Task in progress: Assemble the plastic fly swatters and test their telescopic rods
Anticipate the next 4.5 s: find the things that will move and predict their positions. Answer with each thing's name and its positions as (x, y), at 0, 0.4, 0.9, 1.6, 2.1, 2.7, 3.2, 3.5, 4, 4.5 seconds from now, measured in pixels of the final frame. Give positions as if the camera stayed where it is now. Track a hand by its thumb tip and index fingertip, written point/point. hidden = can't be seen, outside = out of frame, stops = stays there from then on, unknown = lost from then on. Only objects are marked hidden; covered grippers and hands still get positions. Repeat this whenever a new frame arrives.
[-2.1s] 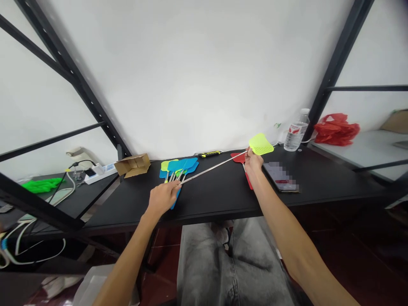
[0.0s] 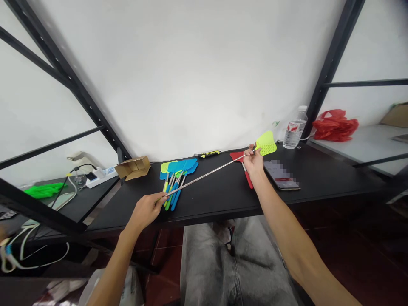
neon green telescopic fly swatter: (218, 168) (217, 168) (228, 157) (224, 155) (220, 153) (217, 152) (240, 153) (241, 161) (241, 160) (244, 163)
left hand: (166, 197)/(169, 199) (166, 196)/(166, 204) (208, 178)/(210, 181) (219, 171)/(220, 166) (217, 170)/(219, 172) (214, 170)/(218, 167) (217, 175)/(223, 172) (218, 176)/(224, 175) (214, 176)/(219, 175) (181, 180)/(178, 181)
right hand: (260, 145)/(256, 146) (256, 144)/(255, 142) (237, 147)/(233, 147) (225, 152)/(221, 155) (220, 151)/(217, 155) (211, 167)/(210, 165) (240, 158)/(240, 160) (244, 165)/(244, 168) (243, 167)/(247, 166) (221, 170)/(217, 171)

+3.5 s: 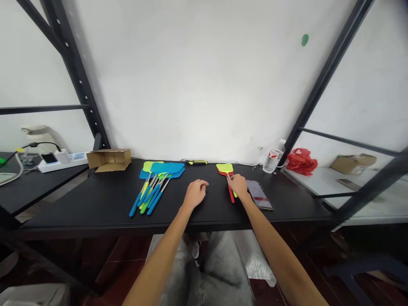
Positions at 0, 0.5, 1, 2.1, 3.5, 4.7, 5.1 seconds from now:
neon green telescopic fly swatter: (228, 175) (228, 175) (235, 179) stops
blue telescopic fly swatter: (166, 183) (166, 183) (168, 179) (206, 177) (213, 176) (214, 174) (213, 172)
left hand: (203, 186)/(209, 186) (200, 185)/(204, 185) (164, 183)/(161, 183) (199, 184)/(200, 184) (194, 179)/(194, 179) (192, 179)/(192, 178) (180, 177)/(184, 175)
right hand: (229, 179)/(228, 182) (228, 182)/(231, 181) (207, 181)/(204, 180) (210, 173)/(209, 176) (221, 169)/(215, 174) (220, 171)/(216, 174) (230, 168)/(225, 173)

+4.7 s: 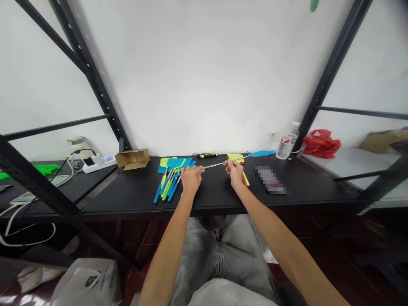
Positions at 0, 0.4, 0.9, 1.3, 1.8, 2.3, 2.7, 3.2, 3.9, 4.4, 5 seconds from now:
left hand: (203, 169)/(203, 168) (192, 167)/(196, 166) (188, 168)/(193, 165) (197, 168)/(197, 166) (186, 168)/(191, 166) (185, 169)/(189, 167) (191, 168)/(195, 167) (204, 171)/(206, 169) (203, 172)/(202, 171) (207, 171)/(207, 170) (207, 174)/(205, 172)
right hand: (228, 159)/(225, 162) (238, 156)/(234, 161) (243, 155)/(238, 159) (234, 156)/(231, 159) (239, 155)/(235, 158) (244, 154)/(241, 157) (245, 154)/(240, 158) (233, 156)/(228, 160) (244, 154)/(240, 158) (225, 160)/(221, 164) (230, 157)/(228, 157)

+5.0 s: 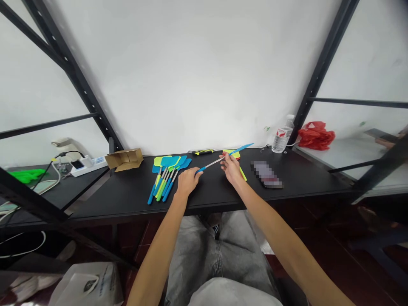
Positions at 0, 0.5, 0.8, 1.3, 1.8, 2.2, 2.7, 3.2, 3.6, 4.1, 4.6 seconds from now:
blue telescopic fly swatter: (220, 159) (221, 160) (219, 160) (218, 158) (219, 152) (219, 155) (239, 158) (236, 162) stops
blue telescopic fly swatter: (164, 174) (164, 174) (164, 174) (164, 174) (164, 174) (164, 174) (164, 174) (164, 174) (164, 174) (165, 171) (176, 168)
left hand: (203, 172)/(201, 170) (206, 174)/(205, 178) (206, 173)/(205, 178) (205, 172)/(205, 177) (210, 174)/(208, 173) (218, 171)/(215, 177) (238, 167)/(233, 172) (233, 171)/(225, 178) (175, 175)/(168, 177) (175, 175)/(169, 178) (179, 168)/(175, 173)
right hand: (226, 153)/(223, 153) (229, 152)/(226, 155) (224, 154)/(221, 156) (216, 158)/(213, 159) (210, 161)/(206, 166) (229, 161)/(223, 159) (238, 175)/(233, 175) (241, 175)/(234, 175) (234, 177)/(229, 176) (233, 178)/(227, 177) (224, 177)/(220, 178)

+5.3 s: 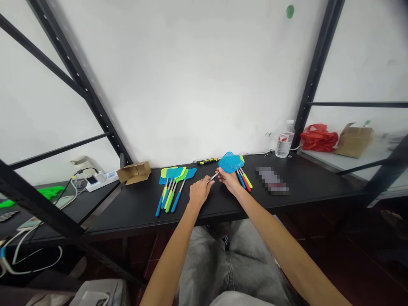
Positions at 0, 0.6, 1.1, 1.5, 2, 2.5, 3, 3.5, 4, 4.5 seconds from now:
blue telescopic fly swatter: (216, 174) (218, 172) (219, 171) (221, 171) (220, 170) (223, 169) stops
left hand: (213, 181)/(210, 180) (207, 179)/(207, 181) (204, 178)/(203, 178) (207, 179)/(207, 178) (199, 177)/(201, 176) (205, 180)/(207, 178) (197, 177)/(199, 176) (207, 180)/(207, 176) (207, 178)/(207, 177) (190, 176)/(194, 174)
right hand: (219, 168)/(218, 169) (221, 167)/(221, 168) (227, 164)/(226, 165) (218, 170)/(215, 173) (228, 163)/(222, 168) (217, 171)/(213, 174) (225, 164)/(220, 168) (222, 167)/(217, 171) (221, 167)/(217, 173) (231, 162)/(225, 167)

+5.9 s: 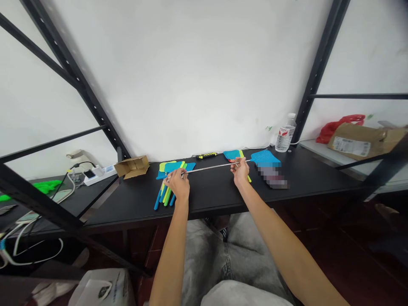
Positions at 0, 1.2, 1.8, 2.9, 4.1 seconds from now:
left hand: (185, 174)/(186, 173) (193, 172)/(194, 174) (197, 172)/(198, 171) (181, 174)/(185, 172) (198, 173)/(202, 171)
right hand: (245, 155)/(237, 160) (235, 156)/(233, 155) (230, 157)/(227, 159) (244, 154)/(240, 155) (231, 157)/(226, 163)

